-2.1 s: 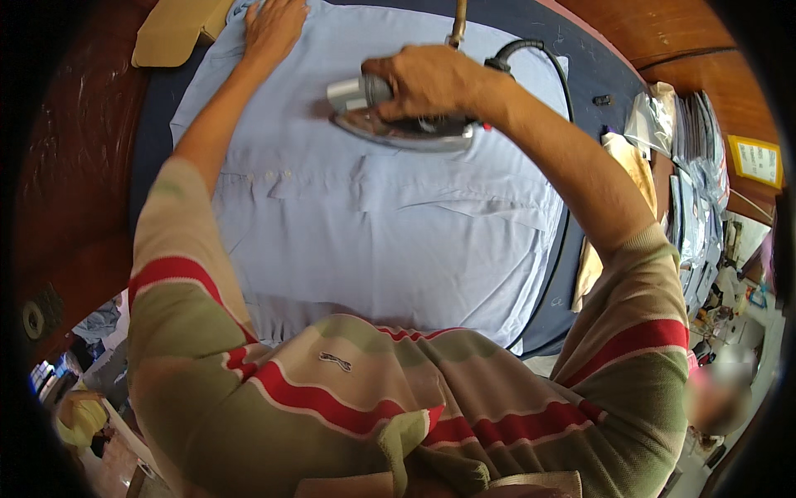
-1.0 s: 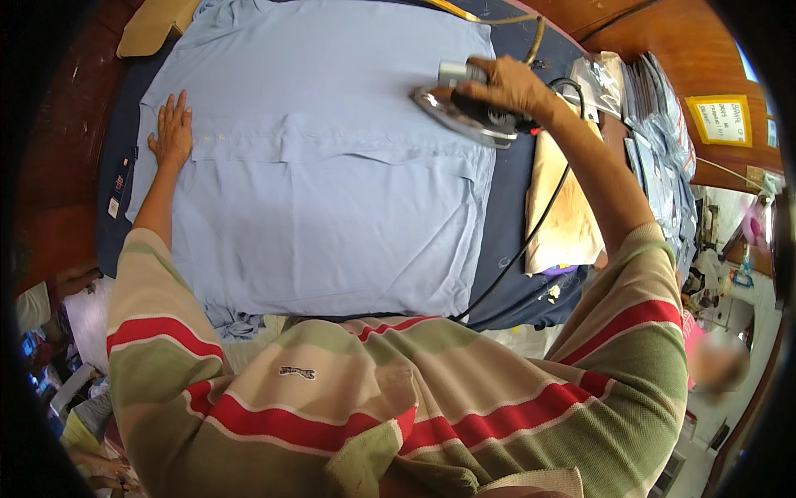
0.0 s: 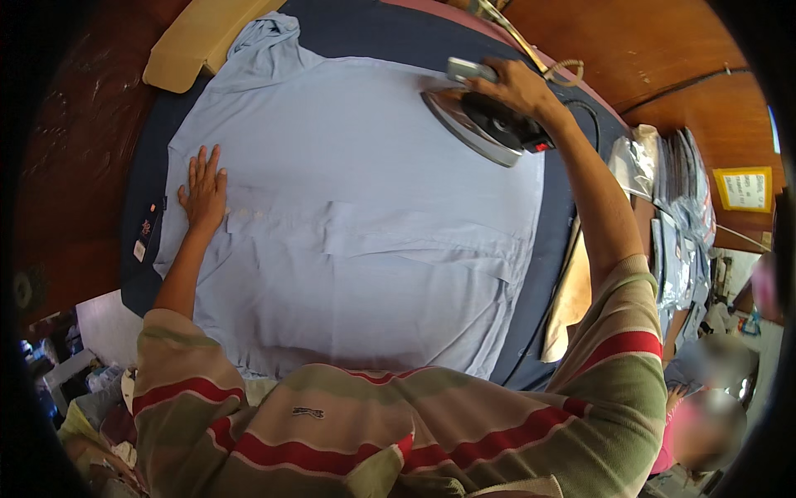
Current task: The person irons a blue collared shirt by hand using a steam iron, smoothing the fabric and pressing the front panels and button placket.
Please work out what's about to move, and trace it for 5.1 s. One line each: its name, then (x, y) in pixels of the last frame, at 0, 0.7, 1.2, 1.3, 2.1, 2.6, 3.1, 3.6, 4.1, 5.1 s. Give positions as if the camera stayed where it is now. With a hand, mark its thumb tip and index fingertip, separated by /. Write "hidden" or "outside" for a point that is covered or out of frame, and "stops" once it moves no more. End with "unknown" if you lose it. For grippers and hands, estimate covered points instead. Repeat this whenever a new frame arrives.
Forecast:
steam iron: (485, 122) (355, 132) (357, 78) (355, 79) (522, 253) (590, 353) (574, 383) (576, 368) (563, 360) (575, 280)
light blue shirt: (351, 227) (361, 230) (360, 227) (355, 232) (361, 232) (364, 218) (362, 213) (365, 202) (364, 226) (366, 226)
left hand: (223, 170)/(218, 149) (345, 60)/(335, 65) (297, 49)/(300, 43) (292, 38)/(299, 32) (294, 167)/(289, 137) (512, 259)/(509, 251) (510, 256)/(501, 253) (507, 259)/(501, 256) (402, 199)/(398, 198) (383, 191)/(379, 192)
right hand: (469, 81)/(482, 72) (386, 137)/(420, 119) (342, 42)/(370, 34) (333, 40)/(361, 37) (533, 176)/(537, 153) (590, 233)/(610, 223) (576, 291)/(592, 283) (569, 272)/(585, 264) (561, 277)/(576, 274) (555, 182)/(567, 178)

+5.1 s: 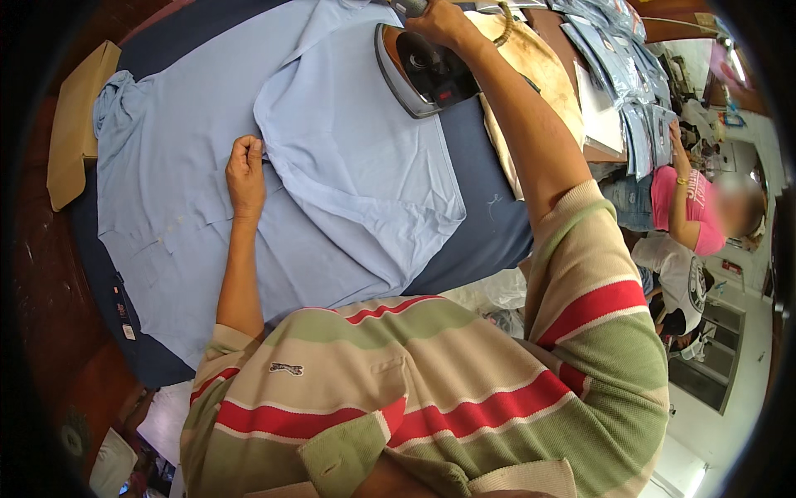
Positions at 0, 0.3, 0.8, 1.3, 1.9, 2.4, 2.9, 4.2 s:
steam iron: (423, 68) (385, 114) (422, 148) (528, 90) (537, 55) stops
light blue shirt: (274, 181) (263, 184) (264, 174) (253, 179) (269, 182) (269, 182) (255, 179) (286, 143)
left hand: (257, 140)/(257, 144) (255, 140)/(256, 145) (260, 135)/(259, 140) (361, 84)/(359, 83) (428, 208)/(425, 193) (453, 228)/(453, 222) (515, 212)/(511, 209) (95, 131)/(84, 125)
right hand: (407, 29)/(423, 21) (368, 75)/(385, 57) (404, 113)/(420, 89) (510, 42)/(516, 21) (404, 4)/outside outside outside outside

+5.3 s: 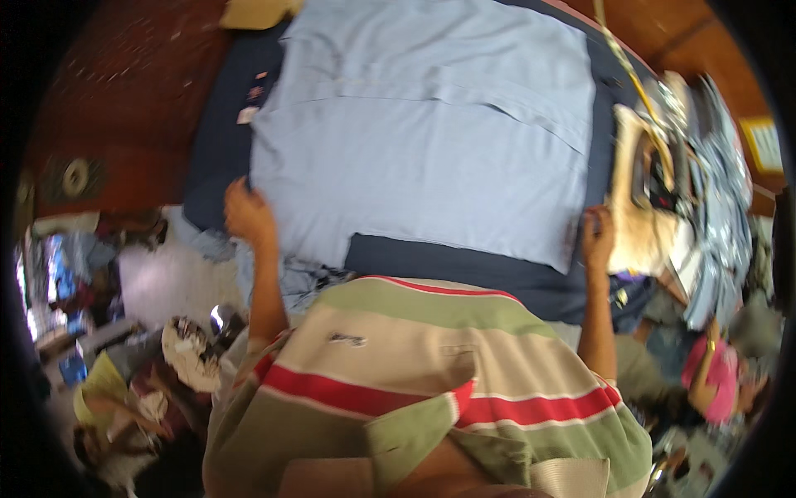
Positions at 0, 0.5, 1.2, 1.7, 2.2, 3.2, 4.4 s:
light blue shirt: (423, 124) (420, 120) (458, 120) (458, 120) (454, 116) (428, 114) (434, 130)
left hand: (254, 189)/(243, 180) (256, 123)/(241, 121) (268, 90)/(260, 87) (234, 88)/(232, 75) (270, 84)/(261, 75) (285, 84)/(277, 86) (301, 80)/(296, 60)
right hand: (586, 212)/(586, 209) (561, 130)/(568, 109) (574, 136)/(582, 117) (541, 119)/(551, 102) (537, 112)/(547, 94) (558, 131)/(568, 110) (551, 136)/(561, 111)

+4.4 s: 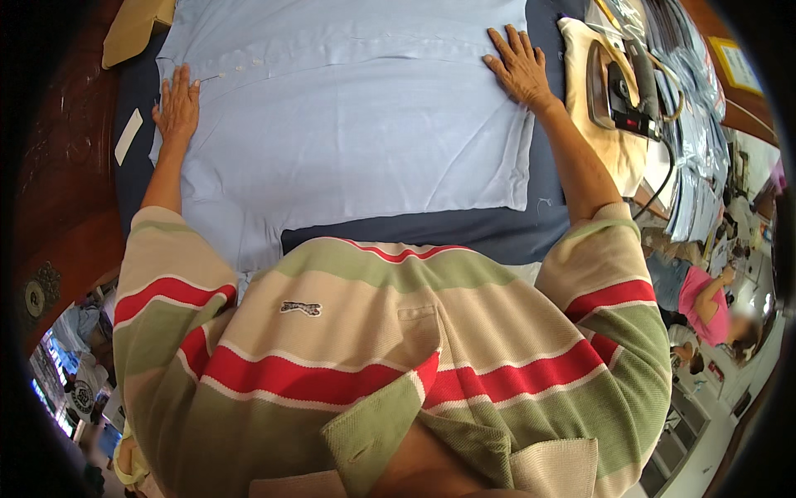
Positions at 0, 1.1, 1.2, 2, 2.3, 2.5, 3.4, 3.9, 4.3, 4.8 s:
steam iron: (621, 90) (612, 91) (606, 90) (224, 140) (207, 164) (200, 186) (233, 189) (203, 187) (243, 193) (346, 184)
light blue shirt: (348, 87) (329, 91) (325, 92) (325, 131) stops
left hand: (196, 83)/(185, 65) (187, 187)/(171, 184) (185, 185)/(169, 183) (175, 156)/(166, 156) (188, 200)/(189, 204) (186, 201)/(188, 203) (184, 200)/(187, 206) (181, 202)/(184, 204) (180, 202)/(179, 204) (260, 166)/(228, 151)
right hand: (485, 63)/(492, 33) (621, 68)/(624, 55) (614, 69)/(617, 52) (206, 120)/(198, 92) (193, 146)/(175, 125) (188, 167)/(168, 151) (208, 182)/(224, 139) (171, 191)/(182, 149) (221, 186)/(240, 144) (328, 157)/(363, 122)

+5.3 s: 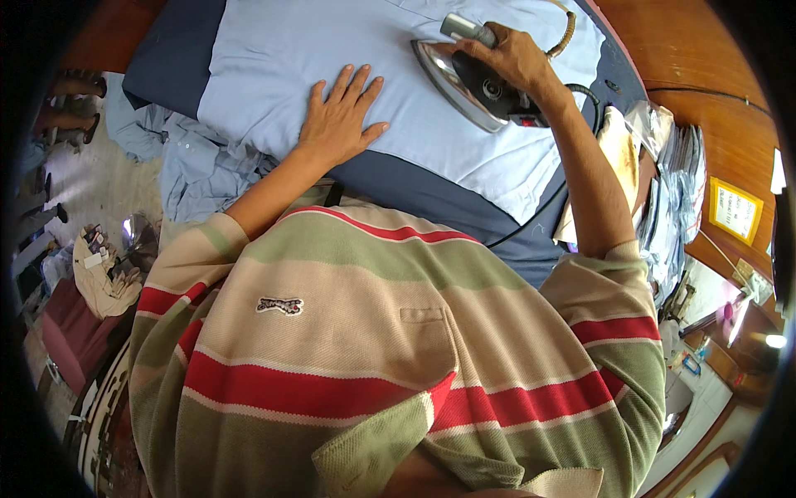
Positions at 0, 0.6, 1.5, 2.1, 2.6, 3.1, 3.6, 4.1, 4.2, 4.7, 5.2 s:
steam iron: (473, 82) (452, 95) outside outside outside (264, 4) (312, 44) (502, 71) (544, 115) (554, 133) (552, 199)
light blue shirt: (404, 75) (392, 41) (395, 49) (391, 51) (394, 52) (404, 59) stops
left hand: (382, 121)/(378, 79) (242, 7)/(225, 3) outside outside outside (238, 29)/(231, 32) (224, 46)/(219, 42) (581, 184)/(596, 178) (535, 183)/(547, 174) (494, 252)/(515, 230) (479, 241)/(499, 224)
right hand: (461, 41)/(483, 40) (444, 52)/(473, 62) outside outside outside outside (274, 19)/(311, 8) (511, 58)/(526, 52) (546, 80)/(559, 79) (556, 106)/(571, 100) (582, 167)/(585, 183)

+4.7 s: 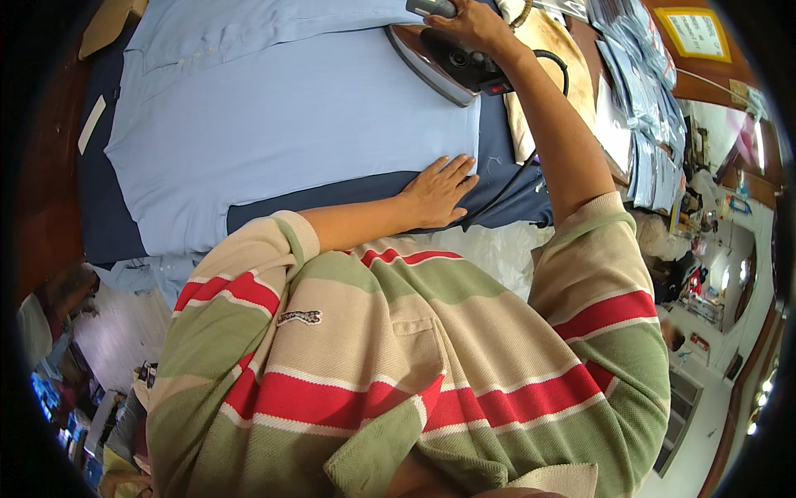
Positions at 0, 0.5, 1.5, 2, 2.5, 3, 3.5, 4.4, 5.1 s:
steam iron: (448, 60) (489, 124) (360, 163) (268, 157) (347, 33) (345, 18) outside (355, 20) (328, 24)
light blue shirt: (292, 87) (292, 87) (292, 87) (264, 75) stops
left hand: (464, 209)/(473, 175) (439, 207)/(451, 180) (314, 215)/(322, 204) (231, 218)/(231, 212) (191, 75)/(186, 57) (168, 84)/(162, 62) (166, 83)/(156, 62) (154, 69)/(145, 81) (142, 77)/(138, 87)
right hand: (429, 34)/(444, 17) (498, 74)/(516, 86) (340, 146)/(356, 118) (231, 148)/(256, 113) (318, 2)/outside outside outside (348, 13)/(365, 0) (320, 10)/outside

